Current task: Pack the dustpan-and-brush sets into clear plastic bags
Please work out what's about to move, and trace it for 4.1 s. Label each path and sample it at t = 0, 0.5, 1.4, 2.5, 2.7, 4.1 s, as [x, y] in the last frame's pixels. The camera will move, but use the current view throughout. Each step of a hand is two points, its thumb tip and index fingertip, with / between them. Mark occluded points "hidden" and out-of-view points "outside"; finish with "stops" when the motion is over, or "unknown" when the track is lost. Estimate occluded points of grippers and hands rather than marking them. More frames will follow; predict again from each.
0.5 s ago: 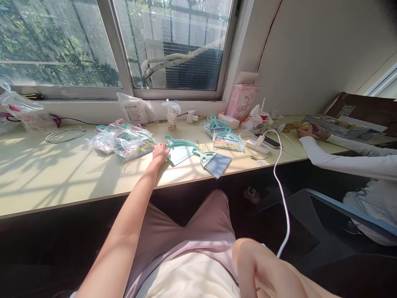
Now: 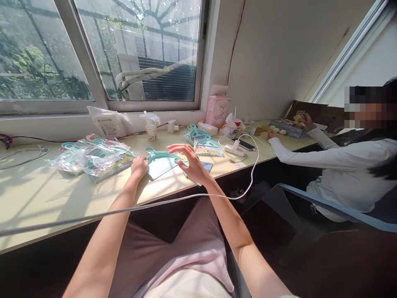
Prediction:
teal dustpan: [159, 164] [157, 161] [151, 160] [156, 158] [156, 158] [149, 150]
teal hand brush: [202, 168] [196, 170] [164, 163] [158, 160] [158, 159] [151, 154]
left hand: [147, 161]/[149, 161] [144, 157]/[146, 156] [146, 149]/[148, 151] unknown
right hand: [177, 163]/[172, 159] [192, 159]/[191, 160] [171, 151]/[170, 151] [165, 149]/[166, 147] [165, 149]/[166, 147] [179, 149]/[178, 148]

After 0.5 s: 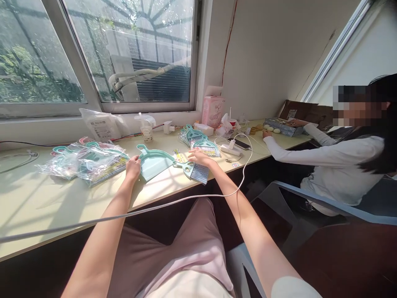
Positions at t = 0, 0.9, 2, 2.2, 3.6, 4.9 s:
teal dustpan: [154, 163] [147, 162] [152, 160] [152, 160] [146, 152] [149, 157]
teal hand brush: [193, 171] [160, 165] [154, 161] [154, 161] [147, 156] [151, 161]
colorful label card: [181, 157] hidden hidden hidden [179, 155] [168, 150]
left hand: [140, 159]/[142, 158] [142, 151]/[144, 153] unknown
right hand: [189, 160]/[188, 161] [168, 152]/[167, 153] [162, 151]/[162, 148] [162, 150]/[163, 148] [175, 150]/[174, 149] [168, 150]/[163, 148]

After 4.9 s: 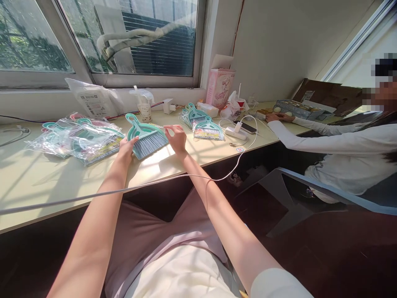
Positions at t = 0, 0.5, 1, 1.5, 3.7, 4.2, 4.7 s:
colorful label card: [167, 131] [150, 142] [154, 131] [169, 131] [156, 138] [158, 140] [157, 141]
left hand: [144, 133]/[138, 134] [147, 135]/[142, 136] [146, 139]/[140, 137] [146, 139]/[141, 137] [151, 141]/[142, 128] [156, 144]/[151, 130] [155, 145]/[151, 131]
right hand: [167, 130]/[162, 128] [153, 145]/[151, 148] [159, 132]/[156, 132] [166, 131]/[165, 132] [169, 136]/[171, 133] [171, 134]/[167, 133] [170, 136]/[165, 137]

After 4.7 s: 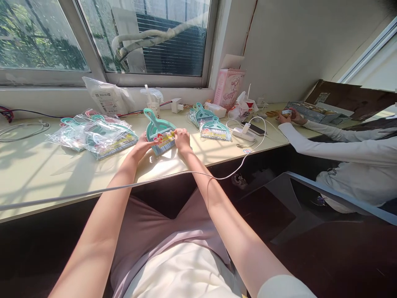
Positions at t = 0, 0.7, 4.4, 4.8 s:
teal dustpan: [159, 132] [160, 133] [166, 128] [166, 129]
teal hand brush: [161, 135] [160, 136] [168, 128] [167, 129]
colorful label card: [164, 139] [171, 145] [172, 134] [171, 134]
left hand: [163, 142]/[159, 129] [156, 133]/[156, 132] [131, 139]/[131, 129] [140, 142]/[149, 138]

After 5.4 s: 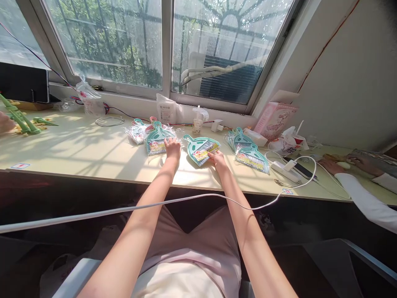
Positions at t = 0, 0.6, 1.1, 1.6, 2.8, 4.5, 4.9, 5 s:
teal dustpan: [200, 149] [197, 148] [199, 146] [201, 146] [205, 138] [201, 138] [207, 138] [205, 138]
teal hand brush: [201, 147] [199, 146] [201, 145] [202, 144] [206, 139] [202, 139] [207, 138] [206, 139]
clear plastic bag: [169, 136] [174, 129] [178, 122] [180, 122] [205, 136] [202, 136] [207, 135] [206, 135]
left hand: [180, 147]/[183, 146] [169, 138]/[171, 137] [176, 135]/[178, 135] [179, 136]/[181, 136] [202, 155]/[205, 148] [198, 150]/[199, 142] [202, 150]/[205, 147] [201, 149]/[204, 144]
right hand: [205, 153]/[210, 149] [202, 153]/[206, 149] [203, 151]/[207, 148] [203, 150]/[209, 147] [208, 147]/[210, 145] stops

